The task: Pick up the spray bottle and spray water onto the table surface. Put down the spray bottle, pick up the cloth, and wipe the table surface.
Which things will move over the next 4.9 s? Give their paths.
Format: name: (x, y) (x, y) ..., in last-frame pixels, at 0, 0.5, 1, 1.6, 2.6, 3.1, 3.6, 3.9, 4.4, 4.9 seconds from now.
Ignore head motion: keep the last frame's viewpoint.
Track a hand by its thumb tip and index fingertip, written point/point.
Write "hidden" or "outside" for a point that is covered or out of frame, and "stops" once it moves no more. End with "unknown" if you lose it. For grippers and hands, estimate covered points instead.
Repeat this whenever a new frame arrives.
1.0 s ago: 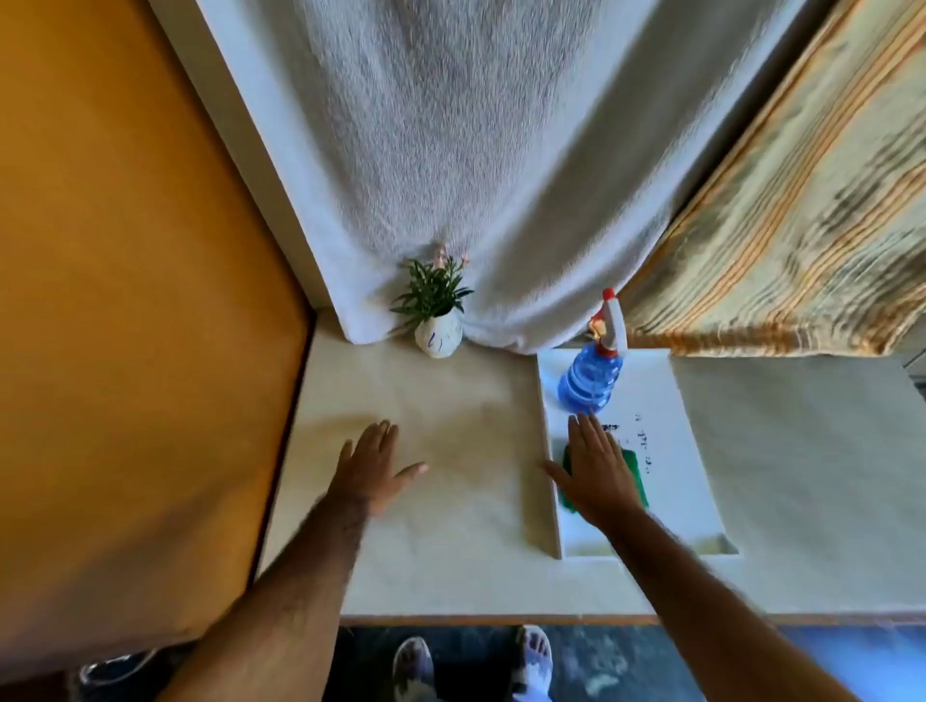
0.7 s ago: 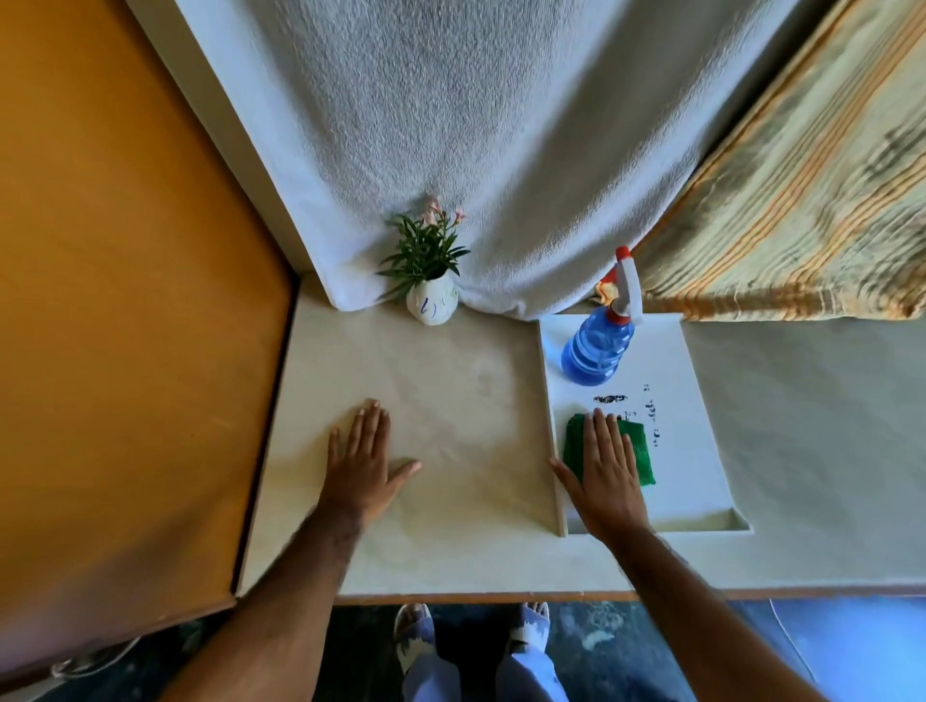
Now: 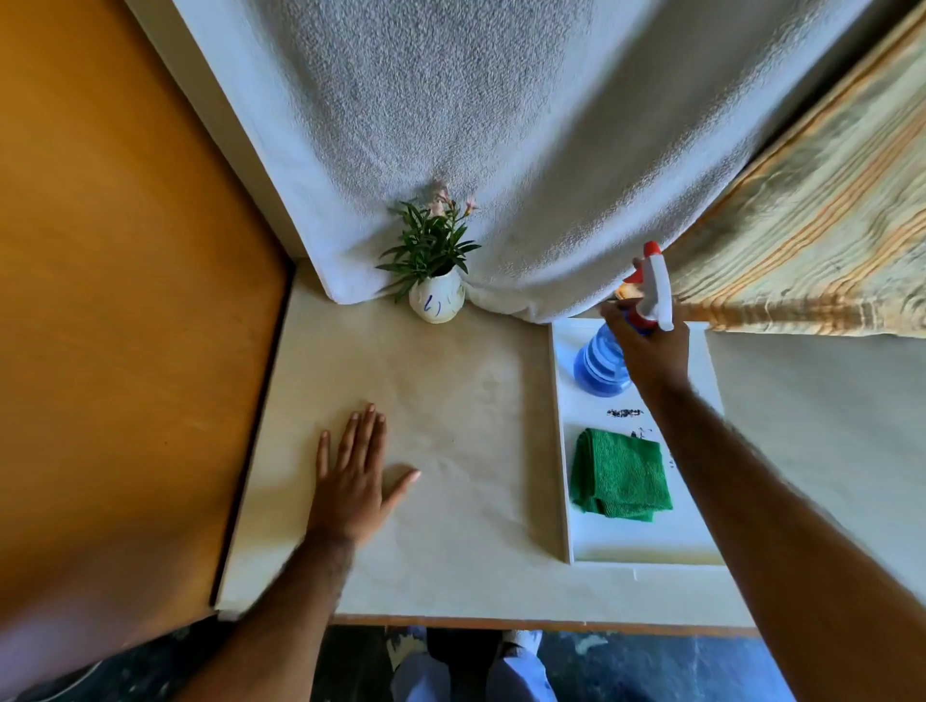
blue spray bottle: (619, 342) (528, 388) (488, 408) (484, 402) (622, 303) (610, 324) stops
folded green cloth: (621, 473) (621, 473) (621, 473) (621, 473) (621, 473) (621, 473) (621, 473) (612, 467) (538, 415) (412, 325)
right hand: (608, 311)/(622, 301) (478, 344)/(486, 322) (438, 342)/(457, 359) (432, 338)/(453, 355) (632, 254)/(650, 230) (608, 274)/(621, 262) (590, 425)/(626, 404) (604, 510)/(613, 455) (561, 433)/(536, 388) (423, 330)/(400, 319)

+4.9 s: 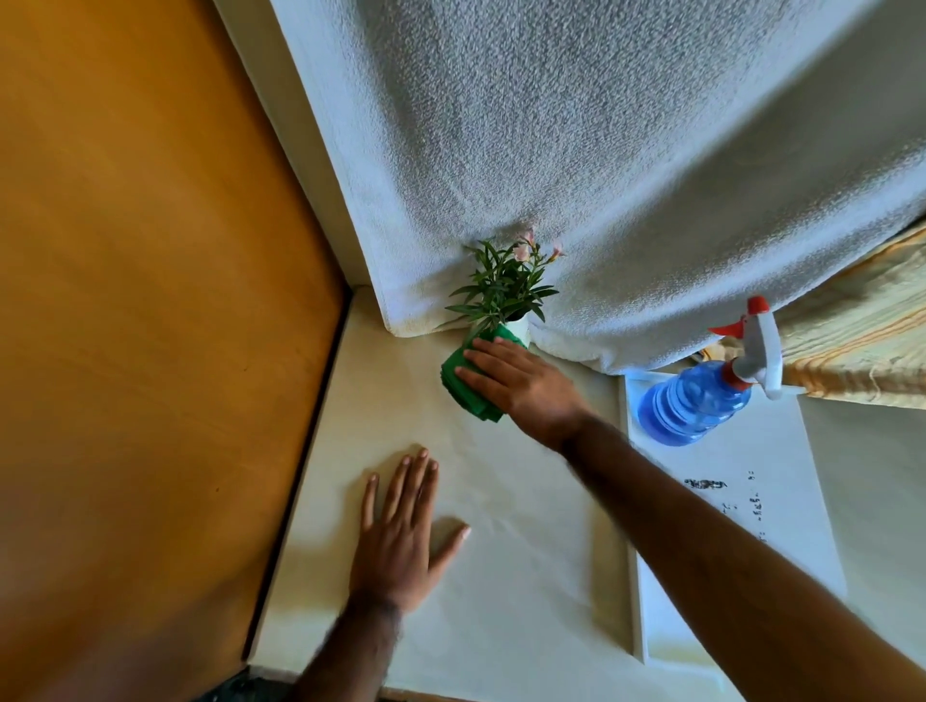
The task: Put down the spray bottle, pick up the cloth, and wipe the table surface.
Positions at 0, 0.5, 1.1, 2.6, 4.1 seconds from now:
folded green cloth: (482, 373) (477, 392) (495, 386) (488, 393) (691, 517)
right hand: (492, 379)/(467, 365) (495, 400)/(467, 385) (505, 396)/(481, 384) (509, 415)/(477, 388) (712, 552)/(683, 488)

